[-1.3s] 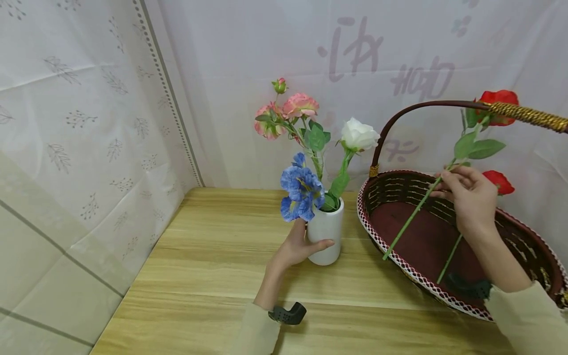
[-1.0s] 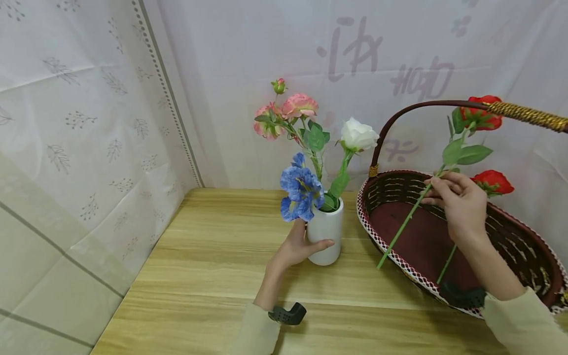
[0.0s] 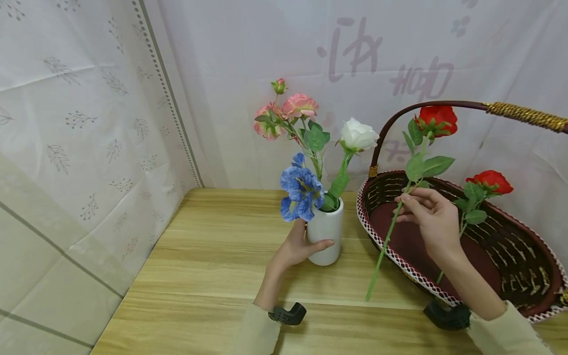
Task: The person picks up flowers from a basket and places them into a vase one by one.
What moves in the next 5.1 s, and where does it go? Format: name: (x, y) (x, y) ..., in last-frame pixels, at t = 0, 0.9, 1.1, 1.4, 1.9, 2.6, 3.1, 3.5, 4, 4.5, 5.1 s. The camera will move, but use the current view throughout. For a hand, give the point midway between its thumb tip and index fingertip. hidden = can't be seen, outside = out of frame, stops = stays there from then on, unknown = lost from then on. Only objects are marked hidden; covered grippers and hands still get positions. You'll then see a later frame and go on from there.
red rose with long leafy stem: (417, 168) (407, 171) (408, 168) (415, 158) (423, 144) (436, 128) (448, 118) (459, 113) (460, 113) (443, 117) (419, 125)
right hand: (398, 196) (390, 201) (392, 197) (397, 185) (402, 171) (408, 152) (417, 141) (422, 134) (420, 133) (398, 145) (379, 156)

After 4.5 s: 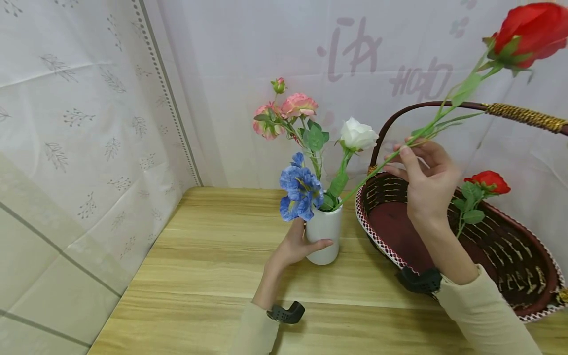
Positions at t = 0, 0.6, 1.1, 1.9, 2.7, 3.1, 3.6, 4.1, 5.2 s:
red rose with long leafy stem: (442, 117) (419, 126) (406, 133) (396, 143) (386, 146) (382, 147) (376, 150) (372, 154) (364, 156)
right hand: (398, 145) (378, 156) (371, 163) (363, 170) (356, 173) (353, 174) (348, 181) (344, 187) (339, 193)

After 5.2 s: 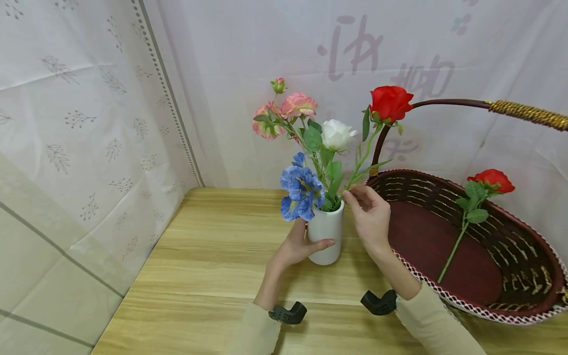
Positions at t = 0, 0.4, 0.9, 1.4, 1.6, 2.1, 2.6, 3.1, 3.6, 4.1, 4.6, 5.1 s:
right hand: (340, 192) (337, 194) (334, 195) (335, 196) (335, 196) (337, 200) (342, 208) (359, 207) (393, 203) (423, 202) (450, 200) (472, 200)

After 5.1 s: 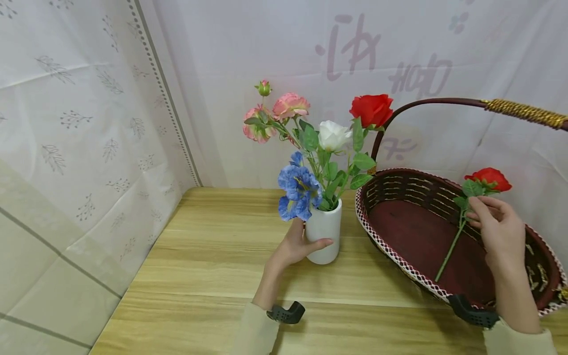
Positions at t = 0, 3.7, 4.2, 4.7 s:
red rose with leafy stem: (465, 213) (468, 203) (468, 197) (467, 192)
right hand: (469, 199) (458, 205) (461, 196) (458, 190)

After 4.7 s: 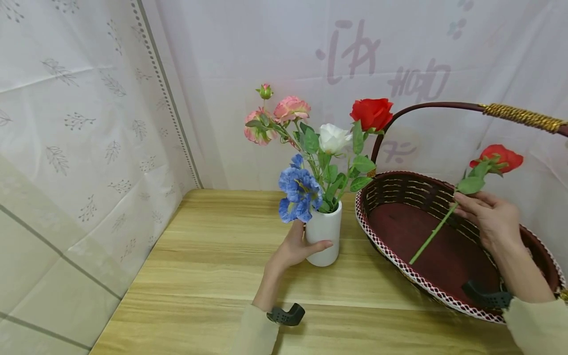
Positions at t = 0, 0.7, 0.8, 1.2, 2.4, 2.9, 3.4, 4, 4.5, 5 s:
red rose with leafy stem: (463, 193) (446, 187) (446, 187) (443, 187) (433, 189) (427, 189) (433, 186) (466, 184) (481, 186) (445, 181)
right hand: (457, 193) (435, 190) (434, 191) (430, 190) (413, 198) (409, 202) (412, 197) (438, 189) (448, 187) (410, 184)

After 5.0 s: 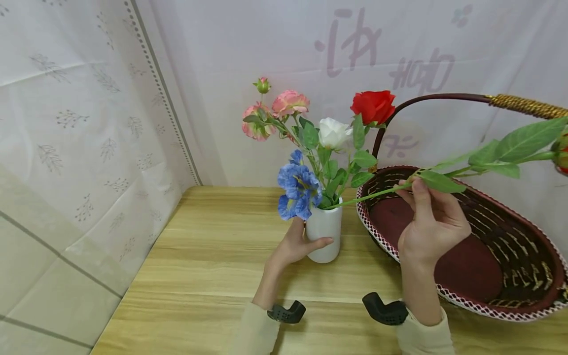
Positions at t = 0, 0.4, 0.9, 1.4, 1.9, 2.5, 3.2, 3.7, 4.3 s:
red rose with leafy stem: (450, 177) (423, 167) (399, 161) (387, 161) (378, 161) (374, 160) (374, 159) (374, 158) (371, 150)
right hand: (413, 180) (383, 181) (364, 182) (352, 183) (346, 185) (344, 186) (343, 190) (343, 194) (353, 200)

